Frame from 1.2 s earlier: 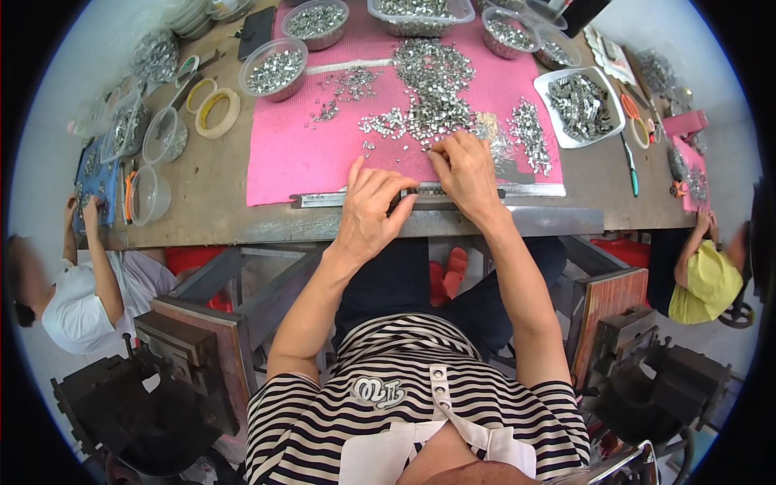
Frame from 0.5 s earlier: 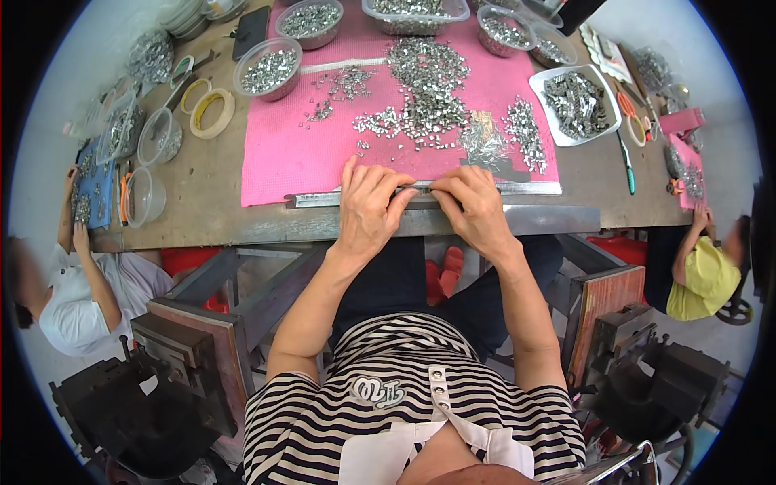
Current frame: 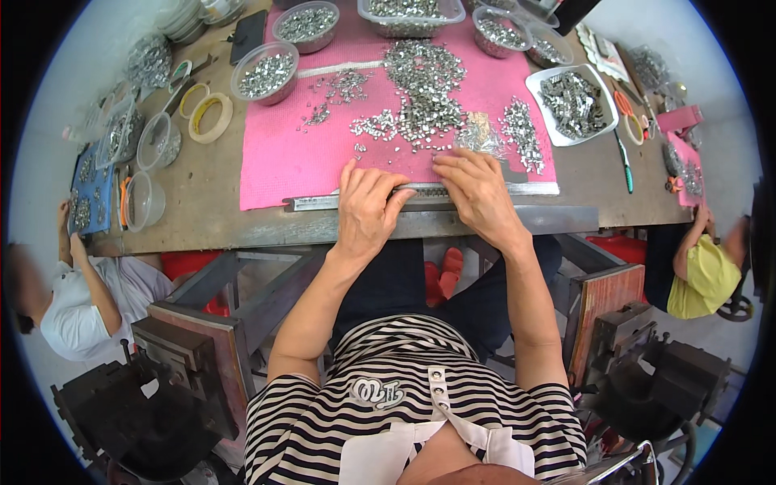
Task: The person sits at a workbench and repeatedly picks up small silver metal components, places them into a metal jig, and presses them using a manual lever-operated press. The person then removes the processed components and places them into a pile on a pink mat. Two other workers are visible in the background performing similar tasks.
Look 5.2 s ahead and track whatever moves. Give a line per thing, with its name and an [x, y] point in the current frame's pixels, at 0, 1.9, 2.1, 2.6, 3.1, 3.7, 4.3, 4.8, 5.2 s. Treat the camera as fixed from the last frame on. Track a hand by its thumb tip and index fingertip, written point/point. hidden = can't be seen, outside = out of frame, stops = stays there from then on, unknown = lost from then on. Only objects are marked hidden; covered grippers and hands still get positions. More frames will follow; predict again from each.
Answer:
dark metal jig: [418, 195] [433, 197] [430, 195] [424, 196] [426, 195] [442, 198] [434, 193] stops
left hand: [409, 191]/[403, 180] [429, 194]/[426, 188] [423, 179]/[421, 173] [415, 149]/[413, 143] [413, 147]/[409, 143] [443, 190]/[441, 186] [419, 156]/[421, 149] [416, 143]/[415, 139] [414, 140]/[413, 137]
right hand: [449, 180]/[440, 165] [444, 195]/[446, 190] [446, 187]/[446, 181] [438, 167]/[440, 162] [451, 188]/[452, 183] [457, 171]/[459, 167] [453, 172]/[453, 164] [457, 181]/[461, 178] [458, 179]/[459, 177]

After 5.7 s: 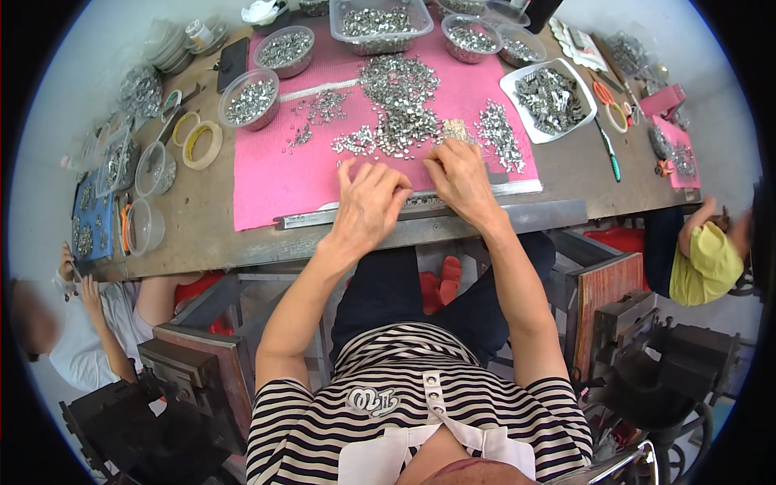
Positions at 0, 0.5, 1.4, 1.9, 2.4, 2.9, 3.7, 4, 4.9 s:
dark metal jig: [417, 205] [422, 206] [424, 204] [414, 206] [429, 200] [419, 205] [415, 201] [420, 198] [422, 220]
thin steel ruler strip: [312, 219] [312, 219] [312, 219] [327, 221] [435, 207] hidden hidden hidden hidden
left hand: [405, 190]/[402, 186] [411, 199]/[409, 196] [418, 199]/[415, 189] [303, 230]/[293, 211] [419, 211]/[425, 188] [407, 215]/[411, 202] [404, 209]/[407, 184] [404, 210]/[409, 188] [417, 222]/[424, 192]
right hand: [429, 164]/[431, 161] [447, 197]/[446, 195] [445, 195]/[445, 189] [475, 186]/[477, 181] [478, 204]/[478, 192] [465, 232]/[460, 223] [455, 234]/[454, 213] [457, 234]/[456, 214] [446, 85]/[443, 81]

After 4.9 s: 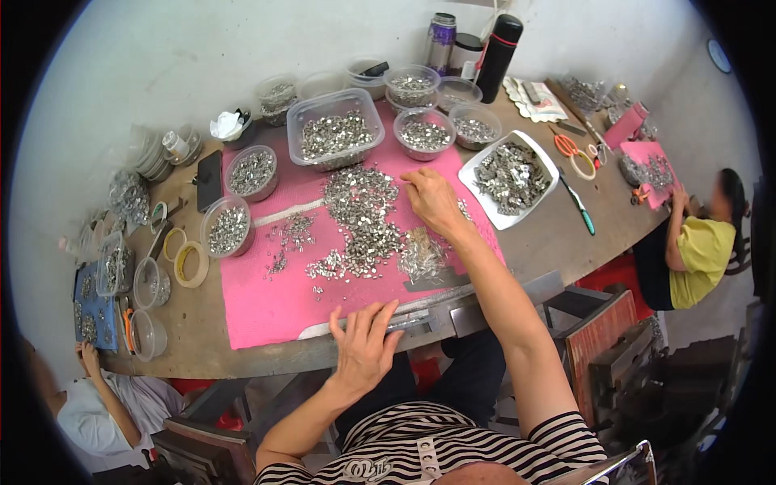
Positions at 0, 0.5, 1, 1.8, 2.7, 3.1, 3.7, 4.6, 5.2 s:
dark metal jig: [400, 324] [387, 328] [387, 328] [391, 320] [382, 322] [390, 319] [391, 319] [383, 324] [384, 319]
left hand: [394, 330]/[395, 304] [353, 196]/[355, 188] [346, 192]/[344, 189] [384, 284]/[387, 277] [365, 288]/[366, 278] [368, 294]/[367, 291] [367, 294]/[366, 291] [408, 174]/[406, 166] [369, 290]/[369, 285]
right hand: [407, 186]/[404, 182] [401, 189]/[401, 185] [406, 185]/[410, 181] [421, 313]/[423, 310] [392, 286]/[392, 280] [419, 310]/[420, 305] [417, 314]/[417, 309] [418, 318]/[416, 313] [399, 285]/[403, 281]

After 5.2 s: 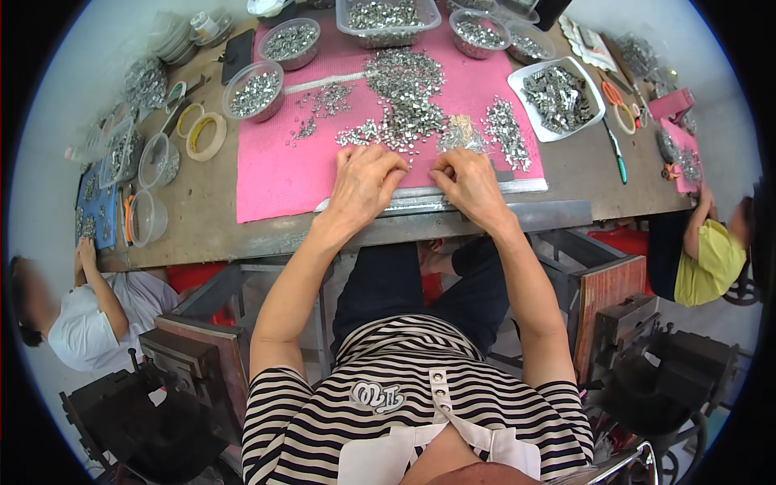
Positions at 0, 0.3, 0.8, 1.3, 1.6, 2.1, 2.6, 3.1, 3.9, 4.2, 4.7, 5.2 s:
dark metal jig: [410, 205] [410, 205] [418, 204] [421, 206] [429, 204] [434, 203] [433, 205] stops
left hand: [401, 171]/[401, 165] [409, 165]/[405, 160] [411, 169]/[410, 165] [423, 196]/[423, 191] [427, 201]/[427, 196] [427, 205]/[428, 197] [428, 211]/[429, 202] [430, 209]/[427, 202] [449, 168]/[444, 161] [446, 169]/[444, 163] [418, 179]/[418, 171] [421, 196]/[419, 192]
right hand: [432, 173]/[437, 169] [431, 170]/[436, 166] [444, 202]/[449, 199] [442, 205]/[445, 200] [453, 197]/[455, 192] [457, 194]/[457, 192] [457, 195]/[454, 192] [456, 195]/[455, 192] [485, 181]/[485, 173] [481, 174]/[477, 167] [464, 183]/[467, 180] [448, 201]/[452, 200]

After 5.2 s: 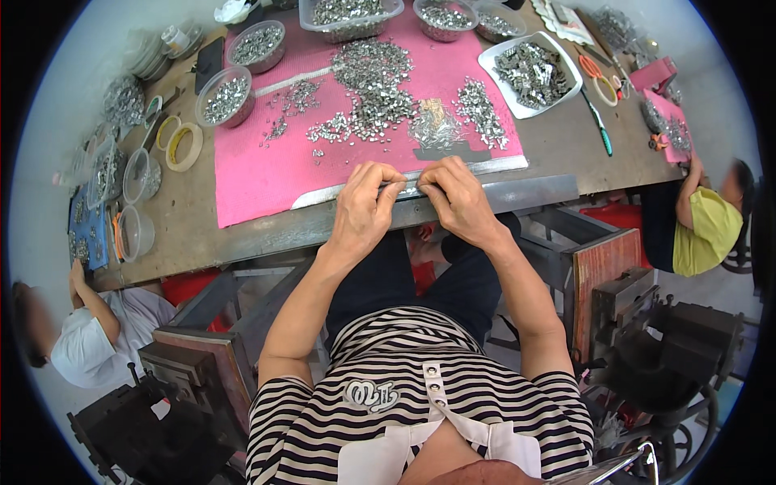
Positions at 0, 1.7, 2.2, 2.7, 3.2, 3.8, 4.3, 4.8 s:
dark metal jig: [406, 190] [406, 193] [404, 193] [402, 194] [392, 195] [379, 196] [370, 197] [384, 195]
left hand: [396, 184]/[394, 180] [405, 200]/[404, 178] [402, 200]/[401, 172] [380, 185]/[378, 165] [324, 163]/[320, 157] [324, 174]/[322, 171] [341, 186]/[338, 185] [360, 196]/[358, 192]
right hand: [425, 186]/[429, 185] [424, 183]/[428, 180] [422, 187]/[424, 183] [427, 190]/[421, 177] [331, 151]/[330, 147] [378, 194]/[377, 189] [382, 200]/[376, 191] [397, 190]/[387, 176]

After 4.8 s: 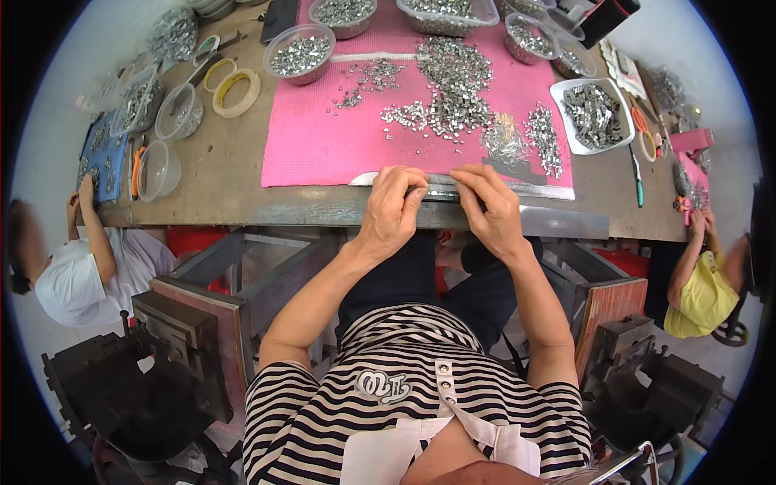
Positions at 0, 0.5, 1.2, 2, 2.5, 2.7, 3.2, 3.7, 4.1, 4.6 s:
left hand: [421, 188]/[420, 184] [425, 193]/[423, 186] [386, 132]/[382, 126] [385, 146]/[384, 143] [431, 188]/[432, 182] [431, 191]/[434, 184] [434, 201]/[435, 191] [380, 90]/[384, 67] [379, 78]/[378, 73] [435, 144]/[437, 139]
right hand: [458, 192]/[453, 176] [422, 155]/[419, 148] [423, 153]/[433, 150] [450, 193]/[453, 189] [448, 195]/[452, 190] [448, 196]/[450, 190] [435, 125]/[436, 124] [404, 91]/[402, 87] [457, 168]/[460, 163] [453, 196]/[454, 189]

